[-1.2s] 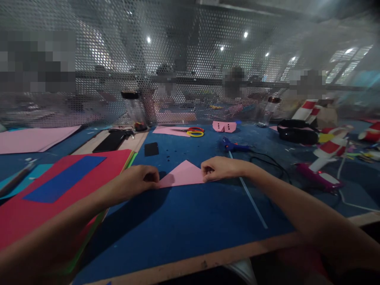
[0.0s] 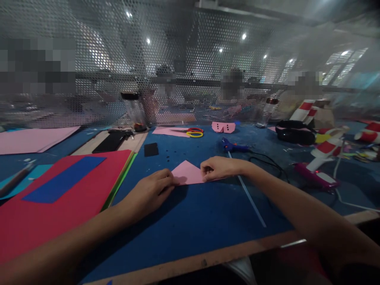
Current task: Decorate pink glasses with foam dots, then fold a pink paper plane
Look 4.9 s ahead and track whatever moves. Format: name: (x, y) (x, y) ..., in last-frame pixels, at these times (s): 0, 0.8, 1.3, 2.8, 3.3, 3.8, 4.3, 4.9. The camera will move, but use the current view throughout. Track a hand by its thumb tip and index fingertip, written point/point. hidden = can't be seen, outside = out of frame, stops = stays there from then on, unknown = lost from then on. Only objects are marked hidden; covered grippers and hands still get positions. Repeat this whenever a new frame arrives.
left hand: (173, 185)/(184, 181) (173, 188)/(184, 185) (173, 188)/(184, 186) (172, 186)/(183, 185) (180, 180)/(182, 181) (182, 180)/(181, 182) (172, 182)/(171, 184) (153, 184)/(153, 187)
right hand: (205, 182)/(206, 179) (190, 182)/(187, 181) (198, 181)/(196, 180) (195, 179)/(194, 180) stops

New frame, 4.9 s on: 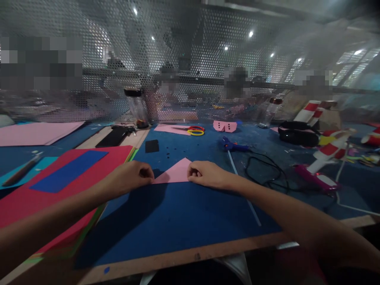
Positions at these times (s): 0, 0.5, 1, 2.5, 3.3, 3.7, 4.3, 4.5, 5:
left hand: (152, 179)/(152, 182) (141, 180)/(142, 182) (168, 184)/(173, 185) (169, 179)/(171, 181) (168, 174)/(167, 177) (166, 174)/(168, 178) (167, 179)/(167, 182) (166, 180)/(174, 181) (166, 182)/(179, 180)
right hand: (193, 178)/(191, 179) (194, 178)/(190, 179) (199, 163)/(196, 163) (193, 179)/(194, 179) (193, 177)/(198, 175) (195, 175)/(192, 176) (193, 177)/(192, 178) (193, 178)/(189, 179) (185, 176)/(184, 177)

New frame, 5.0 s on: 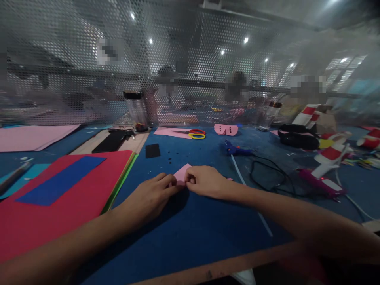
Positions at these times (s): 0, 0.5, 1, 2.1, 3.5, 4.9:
left hand: (169, 190)/(183, 187) (170, 191)/(183, 189) (171, 190)/(189, 186) (170, 191)/(183, 189) (174, 182)/(177, 184) (142, 186)/(141, 189)
right hand: (190, 183)/(188, 184) (200, 183)/(197, 183) (215, 182)/(213, 182) (198, 182)/(196, 183) stops

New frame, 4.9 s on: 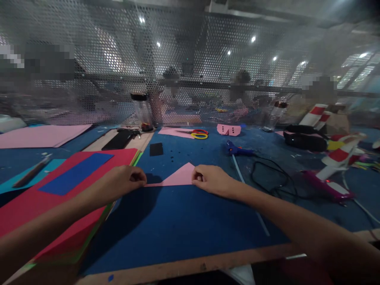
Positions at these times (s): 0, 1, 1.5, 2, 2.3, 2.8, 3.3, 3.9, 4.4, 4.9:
folded pink paper: (184, 177) (185, 174) (185, 160) (184, 161) (184, 184) (184, 194) (180, 189) (179, 187) (182, 188) (185, 190)
left hand: (145, 182)/(145, 185) (184, 193)/(188, 188) (191, 172)/(189, 179) (180, 163)/(174, 163) (178, 177)/(179, 174) (175, 183)/(179, 181) (175, 177)/(176, 177) (176, 179)/(180, 181) (177, 180)/(182, 180) (179, 182)/(184, 184)
right hand: (197, 181)/(195, 182) (195, 179)/(194, 178) (190, 173)/(191, 173) (209, 154)/(203, 149) (203, 163)/(192, 159) (195, 177)/(191, 178) (199, 190)/(187, 187) (188, 189)/(191, 186) (188, 189)/(187, 176) (190, 192)/(190, 180)

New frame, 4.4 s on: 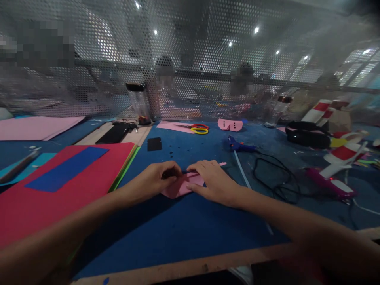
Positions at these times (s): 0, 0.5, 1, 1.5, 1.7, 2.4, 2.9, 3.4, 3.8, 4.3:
folded pink paper: (182, 184) (185, 186) (181, 185) (183, 186) (180, 185) (183, 183) (186, 177) (191, 179) stops
left hand: (177, 177)/(181, 177) (179, 179)/(184, 181) (175, 212)/(193, 206) (176, 212)/(192, 205) (177, 213)/(193, 204) (187, 211)/(197, 200) (187, 209)/(194, 190) (185, 208)/(195, 187) (187, 208)/(197, 186) (185, 211)/(197, 187)
right hand: (188, 186)/(188, 172) (191, 189)/(190, 177) (189, 185)/(188, 179) (194, 177)/(189, 180) (194, 177)/(190, 180) (194, 175)/(191, 178) (196, 171)/(193, 174) (196, 172)/(193, 173) (196, 171)/(194, 174) (198, 175)/(194, 173)

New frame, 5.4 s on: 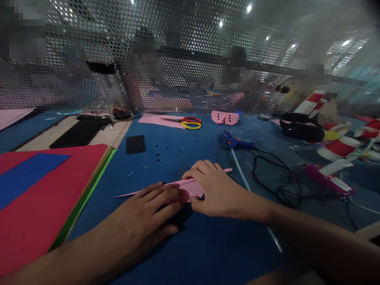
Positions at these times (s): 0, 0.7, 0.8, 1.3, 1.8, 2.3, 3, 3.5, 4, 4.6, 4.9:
folded pink paper: (186, 188) (186, 190) (186, 190) (186, 191) (185, 191) (185, 190) (182, 190) (178, 190) (175, 170) stops
left hand: (176, 224)/(190, 202) (169, 219)/(184, 200) (167, 219)/(183, 202) (163, 219)/(175, 211) (162, 222)/(171, 212) (170, 230)/(185, 208) (163, 197)/(174, 188) (157, 185)/(165, 180) (155, 173)/(157, 169) (157, 177)/(161, 172) (156, 175)/(160, 173)
right hand: (193, 196)/(186, 182) (202, 198)/(184, 182) (203, 197)/(185, 182) (204, 197)/(185, 182) (196, 195)/(184, 181) (188, 198)/(185, 181) (193, 178)/(187, 180) (197, 170)/(189, 170) (195, 166)/(205, 173) (190, 174)/(192, 181) (188, 180)/(188, 181)

